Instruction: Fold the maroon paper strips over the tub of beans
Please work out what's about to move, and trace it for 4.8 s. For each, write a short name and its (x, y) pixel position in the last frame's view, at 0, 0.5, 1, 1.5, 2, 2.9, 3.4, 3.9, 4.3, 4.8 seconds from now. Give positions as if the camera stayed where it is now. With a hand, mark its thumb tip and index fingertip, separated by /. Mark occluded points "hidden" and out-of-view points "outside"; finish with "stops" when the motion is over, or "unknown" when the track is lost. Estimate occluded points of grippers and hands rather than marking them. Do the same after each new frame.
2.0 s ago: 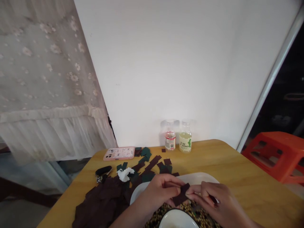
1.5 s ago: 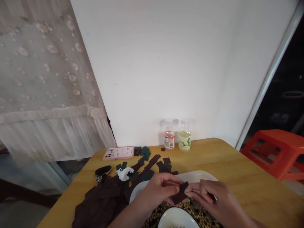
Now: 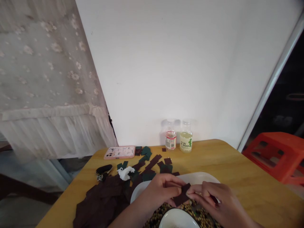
maroon paper strip: (182, 195) (183, 198) (184, 201) (183, 199) (184, 201) (183, 197) (184, 201) (185, 203) (183, 195) (184, 192)
left hand: (185, 192)/(187, 186) (186, 195)/(188, 189) (186, 198)/(189, 191) (185, 196)/(188, 189) (185, 197)/(188, 190) (184, 192)/(187, 187) (185, 197)/(188, 190) (187, 199)/(191, 193) (185, 192)/(185, 184) (186, 192)/(185, 184)

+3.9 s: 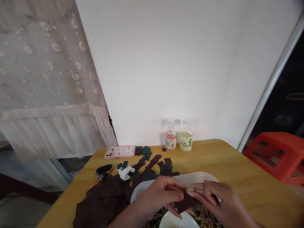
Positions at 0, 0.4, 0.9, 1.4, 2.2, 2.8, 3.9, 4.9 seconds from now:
maroon paper strip: (185, 203) (183, 195) (184, 191) (183, 188) (184, 189) (184, 190) (187, 199) (188, 203)
left hand: (187, 199)/(191, 193) (185, 191)/(185, 183) (186, 191)/(185, 184) (186, 194)/(185, 190) (186, 192)/(184, 192) (187, 193)/(184, 192) (188, 201)/(184, 202) (188, 203)/(187, 204)

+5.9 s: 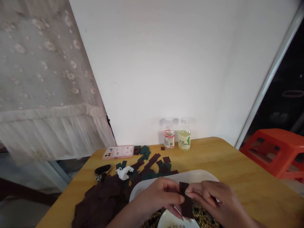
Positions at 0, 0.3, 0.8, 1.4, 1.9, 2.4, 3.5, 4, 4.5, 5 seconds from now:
maroon paper strip: (186, 200) (184, 196) (185, 200) (183, 192) (183, 192) (183, 191) (183, 191) (180, 185) stops
left hand: (186, 200)/(183, 202) (183, 200)/(182, 200) (185, 200)/(182, 202) (185, 195)/(182, 196) (186, 194)/(180, 195) (185, 192)/(183, 192) (184, 193)/(182, 190) (181, 184)/(177, 182) stops

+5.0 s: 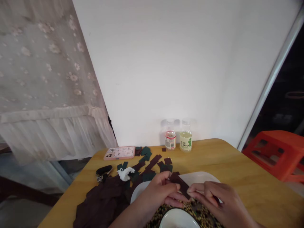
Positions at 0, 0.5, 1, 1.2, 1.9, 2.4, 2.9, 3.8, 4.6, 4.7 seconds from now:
maroon paper strip: (182, 186) (182, 187) (183, 188) (184, 189) (183, 190) (185, 198) (187, 193) stops
thin metal tweezers: (214, 197) (213, 197) (213, 202) (213, 196) (213, 203) (213, 201) (213, 203) (214, 204) (214, 200) (214, 198)
left hand: (184, 187)/(180, 184) (184, 188)/(180, 185) (185, 190)/(181, 187) (185, 190)/(182, 187) (187, 194)/(184, 191) (189, 198)/(187, 197) (189, 198)/(188, 193) (187, 198)/(189, 193) stops
right hand: (194, 193)/(213, 210) (194, 192)/(215, 209) (193, 196)/(214, 213) (193, 192)/(214, 208) (193, 197)/(213, 215) (193, 197)/(215, 214) (193, 198)/(211, 217) (193, 197)/(199, 206) (196, 191)/(210, 210) (197, 190)/(212, 209)

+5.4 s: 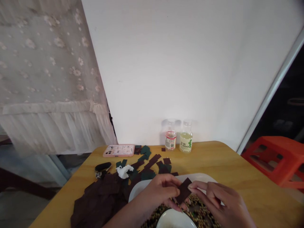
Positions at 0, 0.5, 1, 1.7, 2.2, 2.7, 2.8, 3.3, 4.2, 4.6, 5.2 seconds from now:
maroon paper strip: (183, 191) (185, 196) (186, 201) (186, 197) (185, 197) (186, 198) (186, 197) (185, 194) stops
thin metal tweezers: (215, 198) (211, 210) (212, 202) (211, 213) (211, 207) (211, 198) (212, 198) (211, 209) (211, 208) (213, 204) (212, 201)
left hand: (183, 194)/(185, 189) (183, 200)/(188, 195) (183, 201)/(189, 198) (184, 199)/(188, 196) (183, 198)/(187, 194) (183, 198)/(189, 195) (183, 198)/(189, 197) (184, 197)/(186, 193) (185, 197)/(188, 196) (182, 198)/(188, 197) (183, 197)/(187, 194)
right hand: (196, 190)/(216, 212) (191, 200)/(194, 211) (194, 193)/(201, 208) (192, 200)/(192, 206) (192, 197)/(194, 205) (195, 193)/(198, 203) (195, 189)/(207, 205) (190, 200)/(191, 208) (191, 198)/(192, 206) (191, 199)/(209, 215) (190, 197)/(205, 205)

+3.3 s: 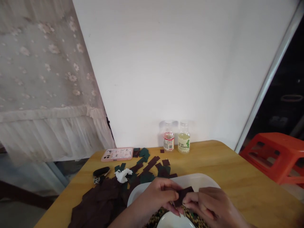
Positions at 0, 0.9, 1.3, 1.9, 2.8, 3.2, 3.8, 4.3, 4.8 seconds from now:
thin metal tweezers: (209, 210) (209, 208) (211, 205) (210, 202) stops
right hand: (189, 202)/(189, 210) (190, 200)/(190, 208) (189, 201)/(207, 216) (188, 199)/(203, 206) (189, 198)/(206, 206) (190, 198)/(209, 212) (191, 196)/(210, 214) (191, 194)/(210, 213) (192, 192)/(212, 213)

